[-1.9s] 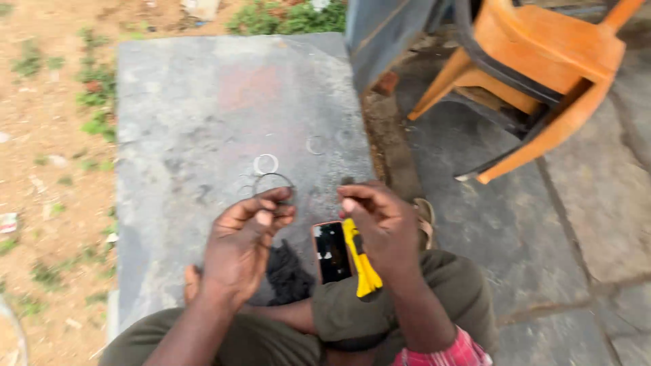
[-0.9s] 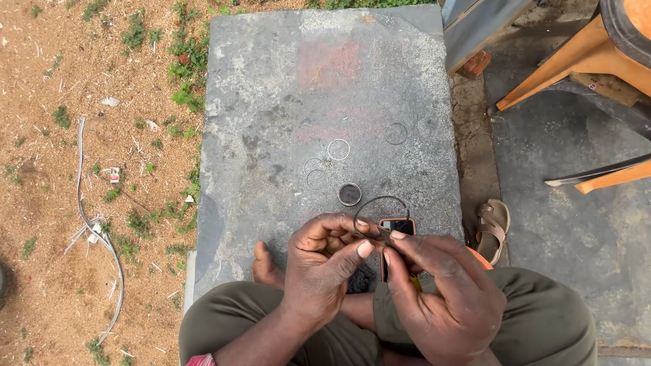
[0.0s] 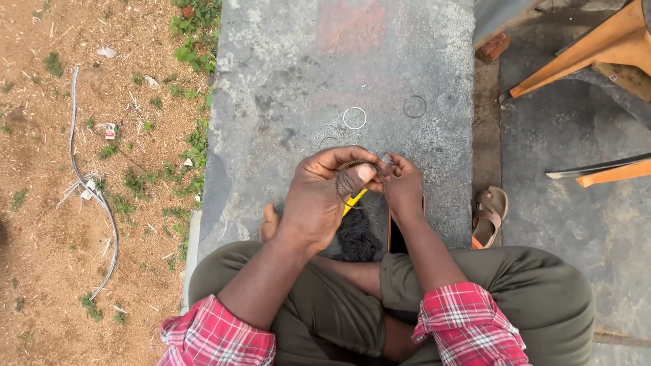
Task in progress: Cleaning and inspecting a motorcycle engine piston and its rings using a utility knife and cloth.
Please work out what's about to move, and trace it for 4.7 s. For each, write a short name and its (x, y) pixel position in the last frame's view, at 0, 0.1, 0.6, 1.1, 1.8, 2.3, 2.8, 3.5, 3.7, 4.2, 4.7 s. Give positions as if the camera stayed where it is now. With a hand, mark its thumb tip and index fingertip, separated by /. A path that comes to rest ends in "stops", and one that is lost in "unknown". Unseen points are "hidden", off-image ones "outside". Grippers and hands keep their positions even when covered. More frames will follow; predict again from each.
metal engine piston: (361, 169) (361, 169) (361, 169) (361, 169) (361, 169) (361, 169) (361, 169) (361, 169) (361, 169) (369, 159) (377, 148)
dark piston ring: (358, 183) (367, 189) (352, 204) hidden hidden (369, 135) (396, 161) hidden hidden hidden hidden
yellow utility knife: (354, 200) (344, 201) (291, 202) stops
black cleaning rag: (357, 237) (357, 237) (337, 243) (381, 175) (466, 182) (358, 170) (369, 176) (249, 114) (291, 103) (450, 138) (427, 149)
left hand: (366, 171)/(373, 161) (376, 178)/(381, 167) (366, 191)/(374, 180) (400, 247)/(404, 237) (387, 186)/(390, 175) (355, 149)/(353, 148) (377, 167)/(377, 147) (232, 94)/(231, 87) (262, 79)/(281, 80) (392, 154)/(379, 146) (371, 159)/(374, 142)
right hand: (378, 168)/(383, 157) (375, 181)/(389, 163) (366, 228)/(361, 212) (405, 156)/(409, 169) (494, 128)/(470, 151) (406, 164)/(409, 140) (412, 159)/(401, 157) (318, 149)/(334, 144) (348, 135)/(347, 127) (441, 133)/(443, 120) (385, 206)/(384, 189)

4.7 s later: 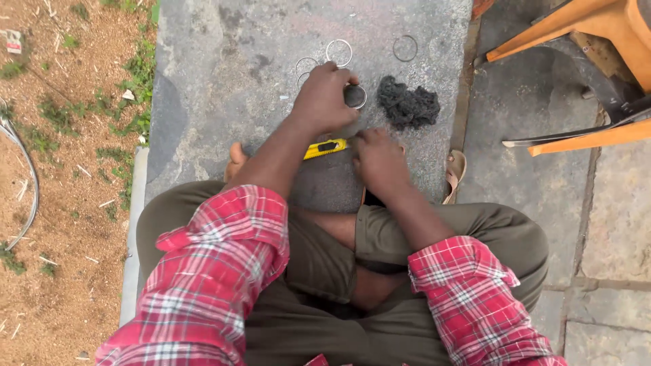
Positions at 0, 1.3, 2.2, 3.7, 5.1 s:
metal engine piston: (354, 97) (347, 92) (318, 67) (359, 98) (337, 96)
yellow utility knife: (325, 148) (375, 146) (357, 129) (386, 148) (353, 141)
small sandpaper piece: hidden (401, 90) (389, 107) (400, 86) (341, 87)
left hand: (348, 106)/(352, 88) (333, 83)/(352, 59) (282, 43)/(339, 62) (371, 124)/(352, 67) (324, 65)/(346, 82)
right hand: (357, 156)/(357, 139) (388, 98)/(389, 88) (362, 104)/(368, 89) (399, 102)/(401, 80) (347, 96)/(348, 86)

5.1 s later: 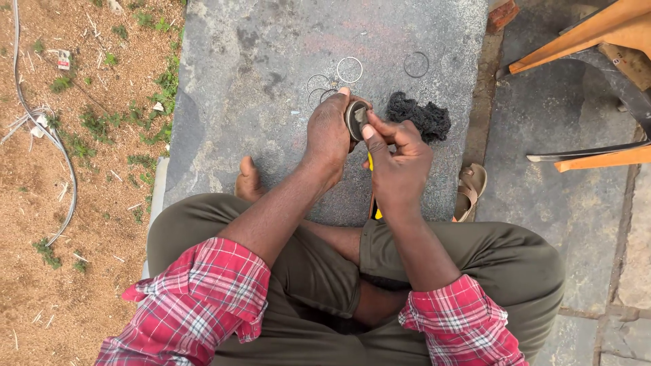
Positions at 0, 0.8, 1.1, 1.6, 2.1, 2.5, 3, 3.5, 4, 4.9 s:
yellow utility knife: (373, 178) (370, 172) (376, 166) (379, 162) (382, 158) (383, 157) hidden hidden hidden hidden
small sandpaper piece: (361, 116) (359, 116) (365, 110) (365, 108) (352, 122) (353, 122) (354, 119) (366, 109) (355, 115) (388, 107)
left hand: (343, 91)/(367, 108) (338, 93)/(362, 104) (336, 95)/(359, 104) (334, 96)/(357, 109) (334, 93)/(358, 107) (334, 90)/(349, 102) (332, 93)/(348, 102) (332, 93)/(350, 102) (335, 95)/(352, 106) (344, 105)/(364, 108)
right hand: (368, 126)/(369, 115) (367, 126)/(368, 115) (366, 125)/(366, 114) (365, 123)/(366, 114) (363, 131)/(366, 120) (362, 135)/(363, 125) (364, 128)/(365, 118) (365, 125)/(365, 116) (359, 128)/(362, 116) (391, 120)/(393, 111)

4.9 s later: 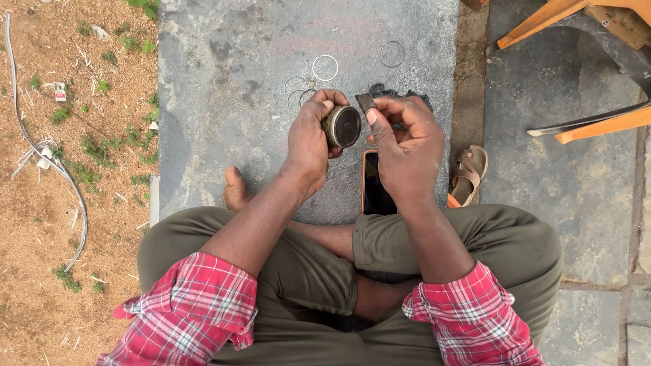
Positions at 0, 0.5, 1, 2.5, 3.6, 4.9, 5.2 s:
small sandpaper piece: (365, 103) (351, 114) (352, 116) (354, 120) (355, 111) (359, 109) (341, 126)
left hand: (324, 104)/(344, 106) (333, 109)/(352, 107) (337, 110)/(354, 108) (333, 111)/(353, 112) (338, 108)/(357, 113) (331, 101)/(354, 119) (330, 101)/(353, 118)
right hand: (369, 115)/(371, 105) (358, 122)/(362, 120) (359, 123)/(364, 123) (358, 129)/(361, 128) stops

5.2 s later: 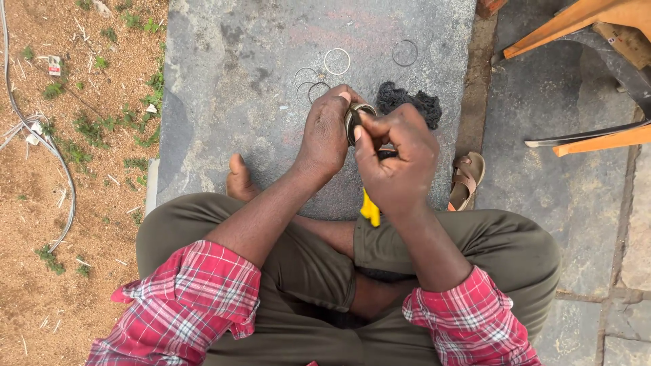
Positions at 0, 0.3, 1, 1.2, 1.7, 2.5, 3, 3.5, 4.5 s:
yellow utility knife: (370, 206) (382, 200) (384, 188) (384, 191) (381, 193) (391, 165) (397, 144) stops
small sandpaper piece: (355, 119) (370, 110) (373, 103) (372, 101) (372, 106) (396, 100) (374, 105) (364, 112) (369, 111)
left hand: (343, 94)/(363, 113) (342, 94)/(360, 115) (344, 96)/(360, 113) (342, 95)/(359, 113) (339, 93)/(357, 113) (337, 93)/(366, 101) (345, 83)/(373, 102) stops
right hand: (367, 122)/(373, 120) (370, 122)/(373, 120) (371, 120)/(375, 120) (369, 119)/(373, 118) (372, 120)/(374, 119) (397, 110)/(398, 99) (374, 119)/(380, 107) (372, 123)/(375, 116) (372, 122)/(375, 119)

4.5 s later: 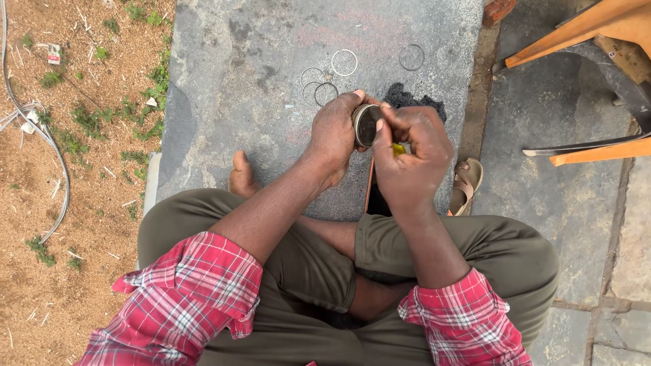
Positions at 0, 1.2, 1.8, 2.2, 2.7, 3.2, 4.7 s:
metal engine piston: (366, 125) (360, 123) (361, 125) (360, 122) (364, 125) (357, 126) (353, 129)
yellow utility knife: (399, 149) (391, 151) (397, 144) (389, 153) (412, 173) (386, 198) (374, 203)
small sandpaper piece: (376, 113) (367, 114) (378, 108) (364, 118) (416, 95) (374, 106) (365, 115)
left hand: (354, 92)/(377, 109) (352, 93)/(374, 110) (352, 97)/(373, 111) (351, 95)/(373, 112) (350, 96)/(377, 83) (345, 105)/(367, 86) (342, 106)/(358, 91)
right hand: (379, 125)/(382, 121) (374, 126)/(379, 120) (376, 123)/(379, 116) (373, 125)/(377, 116) (413, 106)/(422, 90) (373, 121)/(378, 118) (366, 127)/(371, 128)

